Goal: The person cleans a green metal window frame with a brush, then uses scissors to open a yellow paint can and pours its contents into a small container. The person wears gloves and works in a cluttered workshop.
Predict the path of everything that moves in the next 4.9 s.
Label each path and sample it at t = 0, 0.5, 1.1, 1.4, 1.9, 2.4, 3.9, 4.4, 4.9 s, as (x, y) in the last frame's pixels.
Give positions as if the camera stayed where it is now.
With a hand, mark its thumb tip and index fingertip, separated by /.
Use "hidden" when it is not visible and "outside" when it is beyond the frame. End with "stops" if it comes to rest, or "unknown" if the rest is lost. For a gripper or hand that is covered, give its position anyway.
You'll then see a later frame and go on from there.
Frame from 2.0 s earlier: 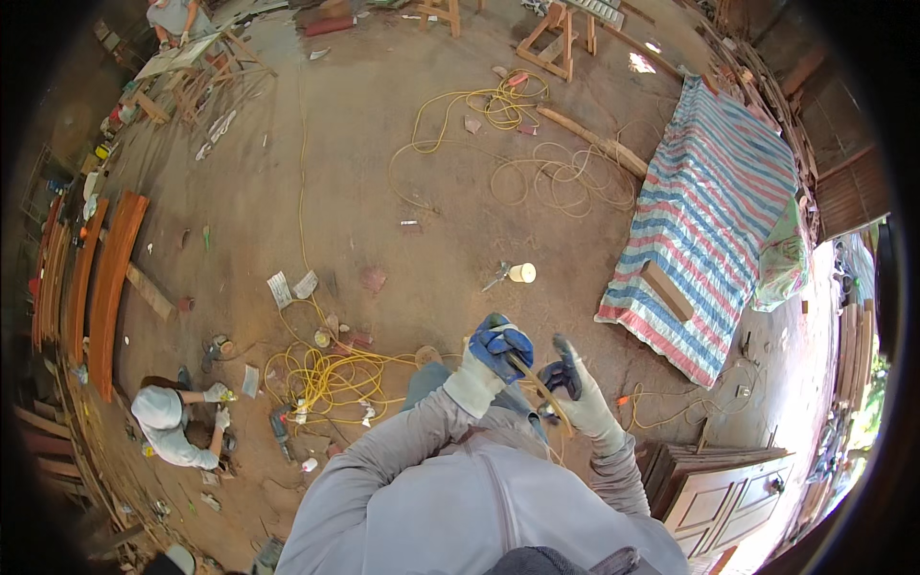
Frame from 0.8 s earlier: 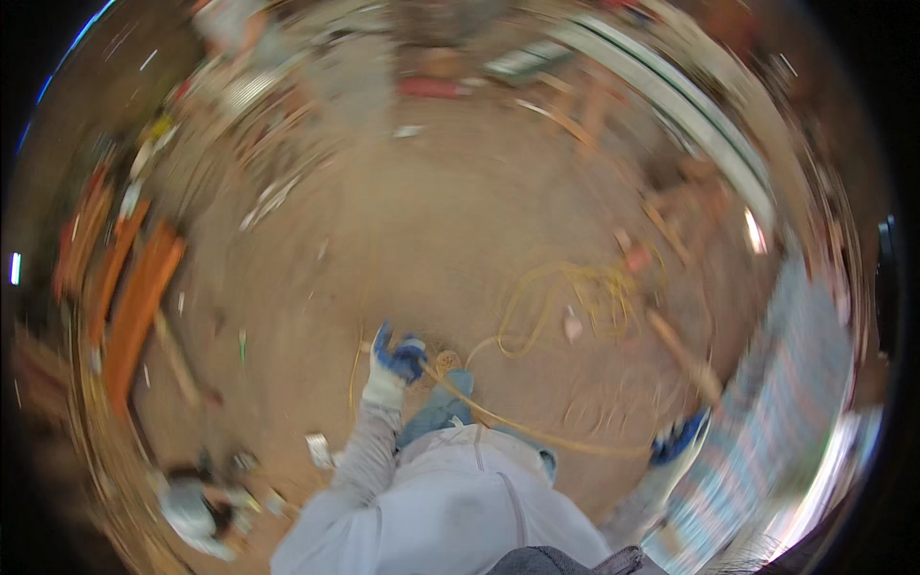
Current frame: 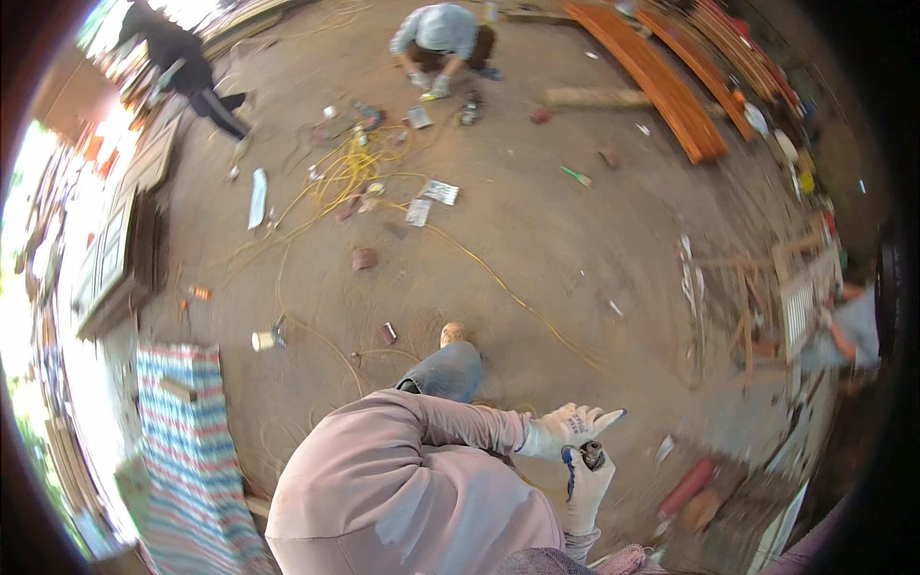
green air blow gun: hidden hidden hidden (432, 9) (432, 9) (432, 9) (432, 9) outside outside
yellow-orange air hose with metal coupler: (553, 331) (539, 327) (457, 208) (623, 251) (620, 107) (584, 30) hidden hidden outside
left hand: (568, 453)/(614, 406) (519, 305)/(519, 273) (495, 222)/(492, 208) (508, 136)/(499, 134) (510, 63)/(500, 67) outside/(514, 3) (436, 18)/(432, 22) outside outside
right hand: (575, 448)/(578, 444) (592, 317)/(597, 322) (593, 273)/(607, 269) (613, 201)/(621, 208) (602, 82)/(610, 88) (577, 28)/(582, 32) (505, 17)/(512, 21) outside outside

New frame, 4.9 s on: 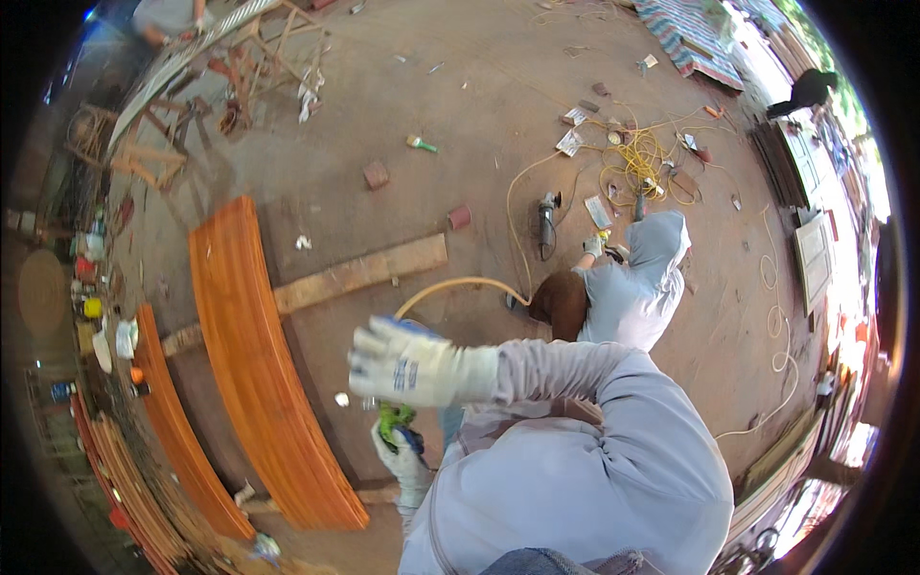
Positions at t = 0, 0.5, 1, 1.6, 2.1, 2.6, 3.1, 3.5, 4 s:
green air blow gun: (392, 420) (332, 190) (388, 29) outside outside outside outside outside outside
yellow-orange air hose with metal coupler: (457, 282) (478, 126) outside outside outside outside outside outside outside
left hand: (393, 429)/(387, 419) (322, 206)/(328, 187) (384, 32)/(389, 35) outside outside outside outside outside outside
right hand: (383, 389)/(370, 379) (386, 156)/(379, 129) (440, 6)/(426, 3) outside outside outside outside outside outside

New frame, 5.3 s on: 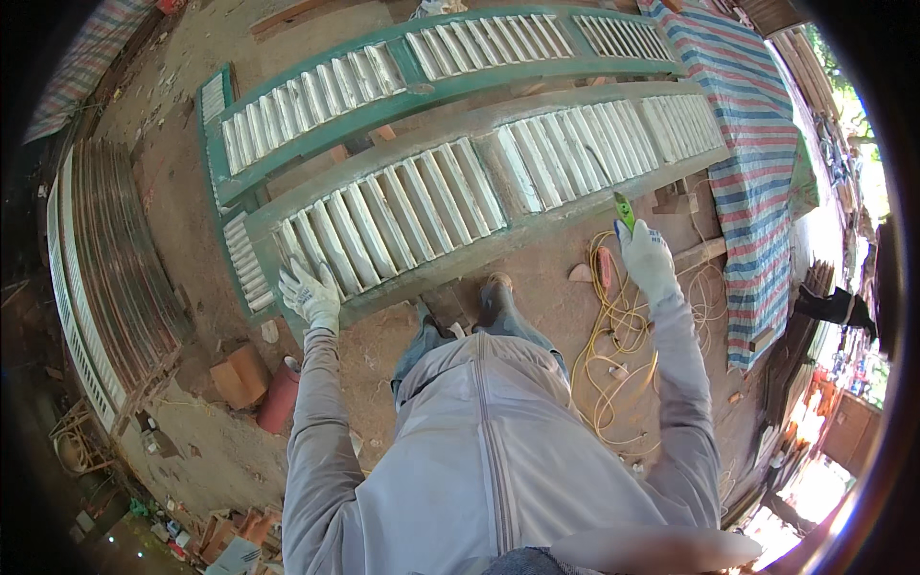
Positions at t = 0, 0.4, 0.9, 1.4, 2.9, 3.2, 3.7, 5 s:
green air blow gun: (625, 213) (448, 124) (302, 116) (504, 133) (290, 138) (558, 48) (653, 247) (725, 194)
yellow-orange air hose with metal coupler: (643, 374) (576, 297) (441, 249) (593, 273) (447, 252) (558, 233) (665, 321) (719, 282)
left hand: (322, 265)/(289, 260) (342, 262)/(304, 252) (345, 264)/(311, 250) (325, 258)/(295, 249) (348, 258)/(317, 243) (344, 258)/(314, 242) (411, 239)/(388, 212) (594, 157)/(574, 122)
right hand: (594, 252)/(598, 244) (443, 139)/(459, 141) (288, 120)/(322, 122) (491, 144)/(504, 145) (293, 156)/(311, 140) (541, 44)/(556, 62) (664, 239)/(659, 232) (729, 190)/(727, 201)

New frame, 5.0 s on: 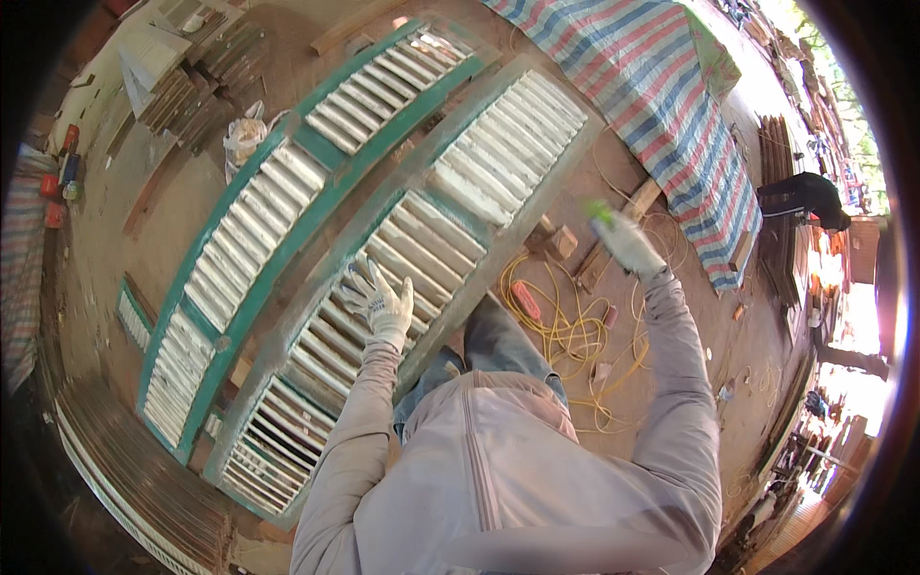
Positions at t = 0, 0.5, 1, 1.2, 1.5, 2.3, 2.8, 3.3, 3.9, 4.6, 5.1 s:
green air blow gun: (599, 214) (611, 229) (644, 139) (584, 135) (524, 65) (570, 234) (643, 283) (619, 234) (532, 208) (430, 119) (285, 214)
yellow-orange air hose with metal coupler: (618, 345) (656, 317) (660, 254) (653, 247) (601, 253) (632, 287) (644, 314) (639, 281) (631, 239) (596, 201) (508, 249)
left hand: (407, 282)/(364, 261) (425, 272)/(355, 256) (419, 282)/(348, 268) (418, 285)/(348, 271) (422, 285)/(352, 271) (393, 284)/(333, 273) (516, 282)/(516, 252) (478, 267)/(470, 235) (382, 276)/(349, 266) (373, 332)/(339, 333) (367, 339)/(334, 333)
right hand: (600, 212)/(608, 217) (628, 219)/(625, 224) (628, 147)/(633, 153) (594, 128)/(594, 132) (505, 71)/(507, 74) (582, 248)/(575, 243) (651, 287)/(648, 282) (621, 245)/(612, 234) (551, 196)/(544, 186) (442, 111)/(456, 108) (286, 220)/(298, 203)

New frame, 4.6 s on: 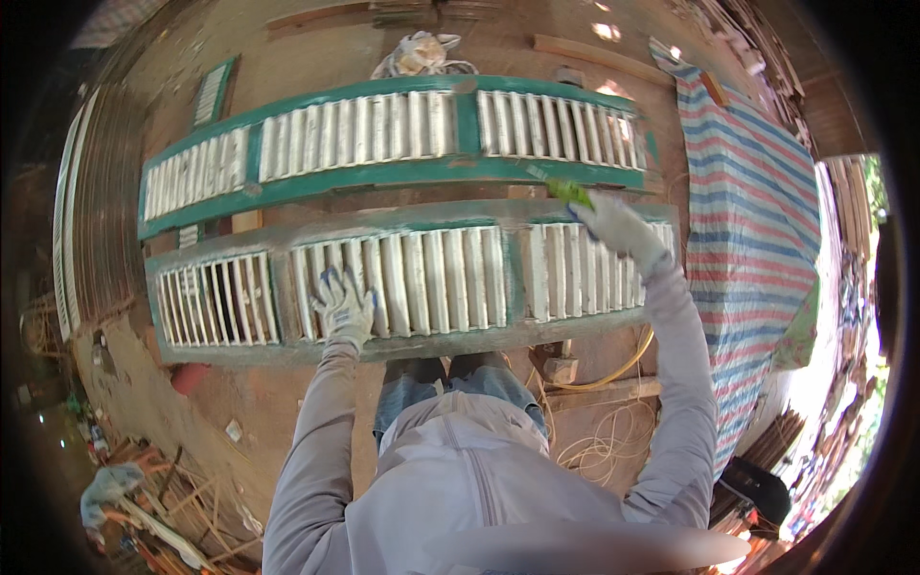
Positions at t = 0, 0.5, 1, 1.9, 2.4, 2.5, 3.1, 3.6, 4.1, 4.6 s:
green air blow gun: (568, 191) (393, 148) (215, 151) (351, 372) (578, 410) (625, 409) (636, 302) (487, 109) (476, 341) (220, 397)
yellow-orange air hose with metal coupler: (618, 374) (524, 348) (366, 313) (421, 487) (514, 558) (522, 545) (567, 467) (545, 353) (573, 459) (345, 556)
left hand: (368, 294)/(343, 269) (359, 296)/(340, 267) (241, 304)/(217, 303) (227, 316)/(210, 313) (408, 348)/(418, 318) (418, 348)/(432, 321) (410, 329)/(408, 294) (375, 386)/(350, 364) (363, 449)/(347, 454) (343, 464)/(338, 461)
right hand: (583, 196)/(595, 202) (389, 154)/(411, 149) (216, 169)/(237, 160) (351, 391)/(368, 368) (565, 421)/(568, 411) (613, 417)/(621, 415) (634, 307)/(637, 314) (479, 118)/(494, 127) (470, 359)/(485, 343) (227, 408)/(235, 389)

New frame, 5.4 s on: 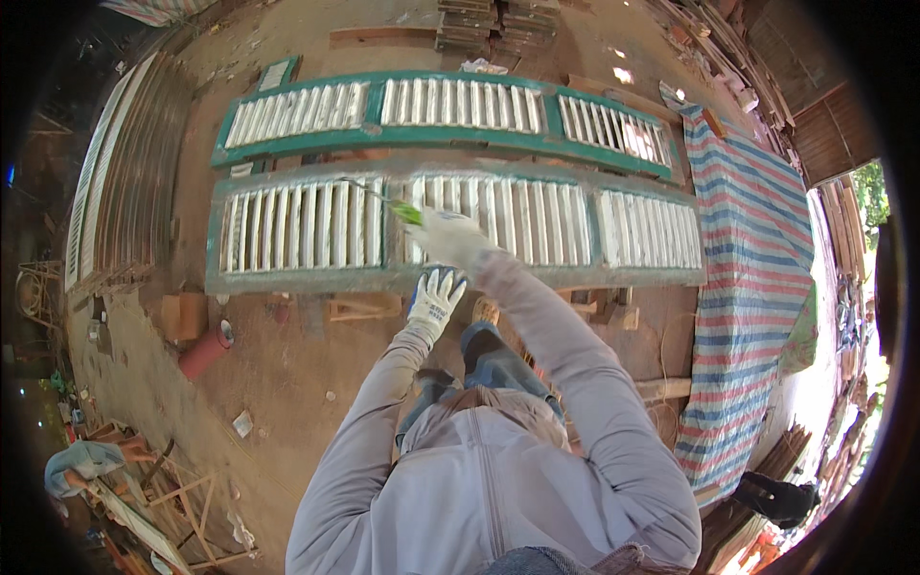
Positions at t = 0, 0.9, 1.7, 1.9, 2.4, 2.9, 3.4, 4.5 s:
green air blow gun: (407, 214) (565, 401) (514, 312) (438, 323) (468, 309) (495, 296) (525, 370) (558, 290)
yellow-orange air hose with metal coupler: hidden (533, 424) (476, 356) (430, 380) (501, 334) (467, 425) (525, 458) (536, 378)
left hand: (446, 307)/(457, 284) (466, 297)/(479, 260) (507, 222)/(497, 190) (504, 222)/(494, 190) (501, 221)/(495, 187) (493, 215)/(486, 183) (499, 215)/(490, 183) (507, 276)/(514, 214)
right hand: (406, 232)/(421, 226) (568, 408)/(549, 404) (491, 304)/(487, 309) (436, 333)/(440, 332) (546, 277)/(536, 277) (489, 284)/(481, 286) (516, 361)/(517, 370) (551, 290)/(555, 296)

